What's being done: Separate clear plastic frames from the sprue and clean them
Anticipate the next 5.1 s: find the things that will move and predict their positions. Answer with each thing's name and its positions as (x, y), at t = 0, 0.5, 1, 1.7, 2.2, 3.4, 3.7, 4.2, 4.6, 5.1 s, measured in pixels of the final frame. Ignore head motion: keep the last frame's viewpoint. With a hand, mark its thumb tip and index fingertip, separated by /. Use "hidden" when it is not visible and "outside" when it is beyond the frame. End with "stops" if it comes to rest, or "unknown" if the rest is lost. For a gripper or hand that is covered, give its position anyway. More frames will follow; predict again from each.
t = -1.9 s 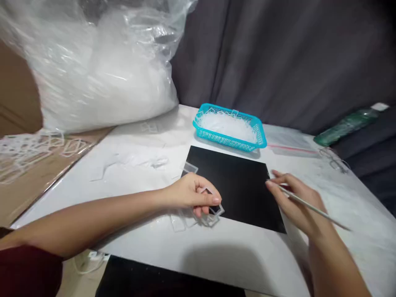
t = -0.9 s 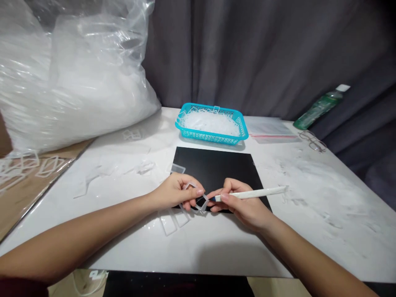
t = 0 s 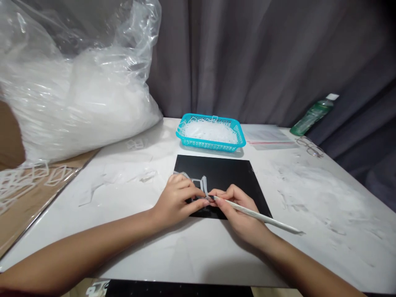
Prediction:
white craft knife: (254, 214) (250, 218) (276, 186) (249, 194) (251, 200) (251, 201) (250, 202) (250, 203) (251, 203) (253, 208)
clear plastic sprue: (197, 185) (199, 188) (212, 184) (217, 203) (201, 207) (205, 193) (211, 196) (211, 202) (209, 201) (208, 200)
left hand: (206, 201)/(203, 199) (201, 193)/(199, 199) (184, 163)/(184, 165) (210, 203)/(209, 205) (202, 189)/(198, 195) (202, 190)/(194, 180) (208, 206)/(204, 205) (206, 208)/(203, 207) (203, 209)/(202, 209) (208, 215)/(204, 210)
right hand: (218, 200)/(226, 207) (220, 196)/(221, 201) (243, 177)/(251, 182) (239, 193)/(242, 199) (222, 197)/(227, 203) (220, 195)/(226, 201) (220, 198)/(224, 203) (219, 200)/(225, 206) (217, 201)/(228, 207) (216, 202)/(225, 208)

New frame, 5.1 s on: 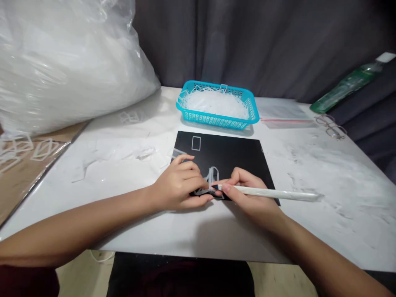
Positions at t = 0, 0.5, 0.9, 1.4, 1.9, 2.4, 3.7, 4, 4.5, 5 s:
white craft knife: (265, 193) (261, 211) (274, 191) (275, 204) (269, 208) (266, 182) (283, 177) (267, 181) (270, 185) (270, 183)
clear plastic sprue: (211, 181) (212, 183) (209, 181) (210, 177) (210, 182) (209, 169) (212, 178) (218, 181) (216, 178) (206, 183)
thin clear plastic frame: hidden hidden hidden hidden hidden (164, 137) (202, 151) stops
left hand: (211, 197)/(206, 191) (206, 178)/(204, 182) (207, 178)/(203, 180) (210, 185)/(211, 185) (209, 184)/(207, 187) (158, 125)/(162, 133) (206, 171)/(202, 155) (212, 184)/(212, 162) (216, 200)/(208, 178) (196, 159)/(197, 167)
right hand: (221, 184)/(230, 191) (225, 185)/(225, 190) (229, 178)/(235, 185) (224, 186)/(232, 194) (223, 190)/(227, 197) (233, 173)/(241, 181) (239, 178)/(250, 184) (234, 176)/(241, 185) (237, 178)/(244, 187) (232, 172)/(235, 180)

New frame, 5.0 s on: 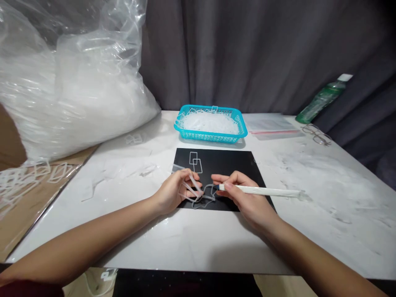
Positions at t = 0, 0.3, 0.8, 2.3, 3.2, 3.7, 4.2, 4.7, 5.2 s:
white craft knife: (257, 191) (252, 193) (250, 194) (251, 193) (250, 212) (260, 187) (258, 181) (259, 191) (247, 193)
clear plastic sprue: (202, 194) (203, 196) (202, 195) (206, 191) (207, 190) (208, 190) (213, 203) (206, 199) (205, 202)
left hand: (192, 173)/(194, 179) (206, 183)/(190, 183) (206, 185)/(192, 184) (206, 195)/(206, 195) (207, 197)/(205, 200) (187, 158)/(186, 156) (211, 188)/(208, 198) (204, 181)/(200, 193) (206, 182)/(201, 192)
right hand: (224, 183)/(228, 190) (219, 187)/(225, 194) (217, 189)/(223, 194) (220, 187)/(226, 195) (216, 194)/(220, 201) (228, 182)/(236, 188) (234, 175)/(240, 182) (228, 186)/(232, 193) (219, 192)/(224, 201)

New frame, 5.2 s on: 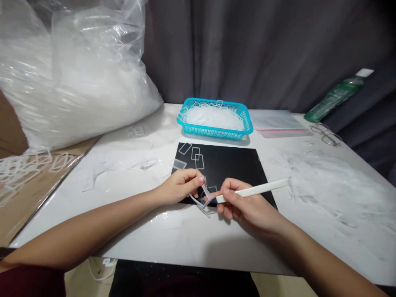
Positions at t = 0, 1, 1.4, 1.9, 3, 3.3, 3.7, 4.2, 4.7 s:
white craft knife: (251, 191) (256, 189) (259, 192) (260, 198) (349, 182) (373, 177) (272, 189) (245, 191) (252, 194)
clear plastic frame with film: (179, 164) (179, 164) (179, 164) (179, 164) (179, 165) (179, 166) (198, 187) (201, 195) (199, 196)
left hand: (208, 178)/(202, 189) (213, 203)/(207, 186) (207, 193)/(206, 174) (208, 195)/(210, 176) (189, 155)/(193, 152) (182, 171)/(181, 161) (193, 186)/(195, 189) (200, 204)/(201, 195) (201, 186)/(199, 193)
right hand: (222, 189)/(225, 198) (231, 182)/(236, 190) (225, 184)/(232, 193) (218, 189)/(225, 194) unknown

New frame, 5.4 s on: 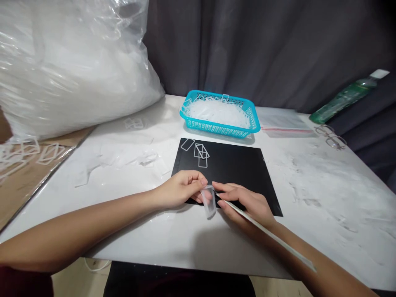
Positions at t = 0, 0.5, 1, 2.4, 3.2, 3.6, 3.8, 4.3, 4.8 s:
white craft knife: (265, 230) (315, 224) (365, 183) (235, 184) (244, 211) (277, 175) (317, 163) (249, 182) (256, 186)
clear plastic frame with film: (209, 201) (206, 184) (203, 188) (203, 187) (204, 187) (209, 192) (203, 188) (206, 192) (203, 176)
left hand: (213, 181)/(206, 190) (201, 168)/(201, 178) (199, 173)/(203, 174) (192, 217)/(204, 203) (192, 214)/(204, 204) (192, 210)/(204, 203) (192, 214)/(204, 204) (206, 194)/(205, 197) (205, 188)/(206, 190)
right hand: (222, 204)/(218, 202) (267, 248)/(271, 253) (311, 178)/(322, 182) (209, 196)/(209, 198) (212, 203)/(209, 210) (265, 155)/(259, 151) (289, 159)/(295, 161) (218, 186)/(222, 188) (224, 181)/(226, 186)

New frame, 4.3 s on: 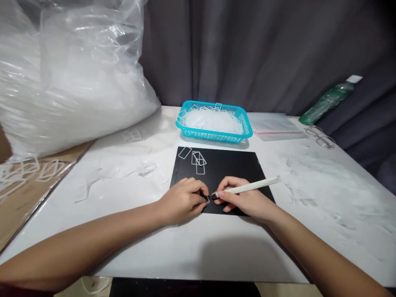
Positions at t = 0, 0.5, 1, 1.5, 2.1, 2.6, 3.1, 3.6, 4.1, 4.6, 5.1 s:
white craft knife: (246, 187) (252, 190) (255, 215) (311, 168) (259, 231) (271, 197) (250, 189) (243, 194) (239, 201) (242, 208) (229, 226)
clear plastic frame with film: (205, 199) (201, 184) (201, 184) (195, 175) (195, 157) stops
clear plastic frame with film: (147, 170) (147, 170) (147, 170) (147, 170) (153, 166) (175, 174) (202, 198) (203, 200) stops
left hand: (206, 202)/(205, 204) (204, 196)/(205, 198) (206, 194)/(207, 195) (196, 183)/(193, 189) (167, 165)/(166, 161) (179, 173)/(173, 177) (194, 195)/(196, 194) (198, 203)/(205, 189) (202, 206)/(206, 191) stops
right hand: (216, 193)/(220, 194) (221, 187)/(224, 192) (216, 199)/(217, 204) (289, 160)/(289, 160) (230, 198)/(225, 193) (227, 197)/(228, 203) (217, 195)/(216, 195) (215, 191)/(212, 193) (213, 195)/(209, 196) (212, 201)/(209, 202) (212, 200)/(206, 202)

